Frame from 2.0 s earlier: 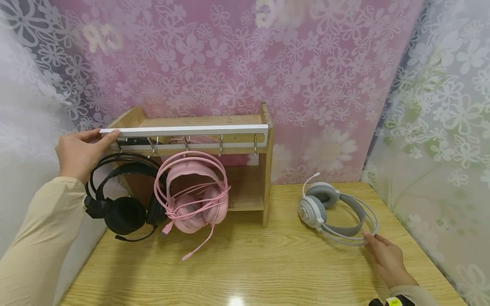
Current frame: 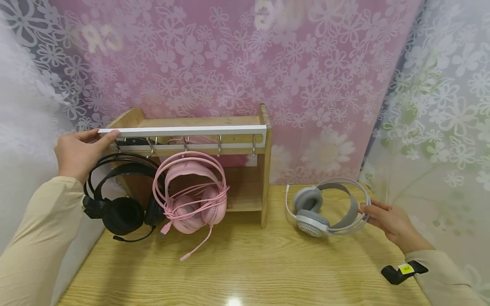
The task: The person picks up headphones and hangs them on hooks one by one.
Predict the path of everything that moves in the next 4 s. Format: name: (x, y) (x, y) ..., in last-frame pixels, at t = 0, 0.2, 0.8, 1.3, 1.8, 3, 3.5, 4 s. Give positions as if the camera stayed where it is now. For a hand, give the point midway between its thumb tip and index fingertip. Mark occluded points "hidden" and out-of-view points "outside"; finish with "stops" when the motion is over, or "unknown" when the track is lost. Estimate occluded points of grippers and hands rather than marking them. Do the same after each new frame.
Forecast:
white and gray headphones: (328, 209) (328, 210) (326, 209) (325, 209) (328, 209) (309, 214) (296, 215) (280, 213)
right hand: (367, 203) (366, 197) (359, 188) (358, 190) (356, 187) (336, 184) (322, 182) (303, 181)

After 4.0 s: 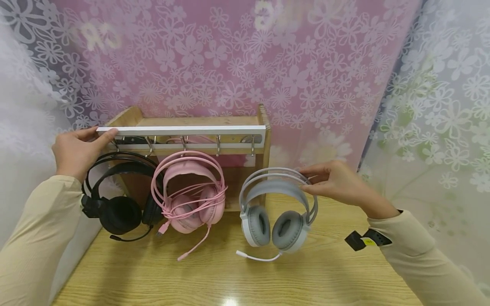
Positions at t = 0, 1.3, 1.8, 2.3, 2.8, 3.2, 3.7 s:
white and gray headphones: (278, 212) (253, 200) (253, 196) (253, 196) (253, 196) (253, 197) hidden
right hand: (302, 181) (275, 163) stops

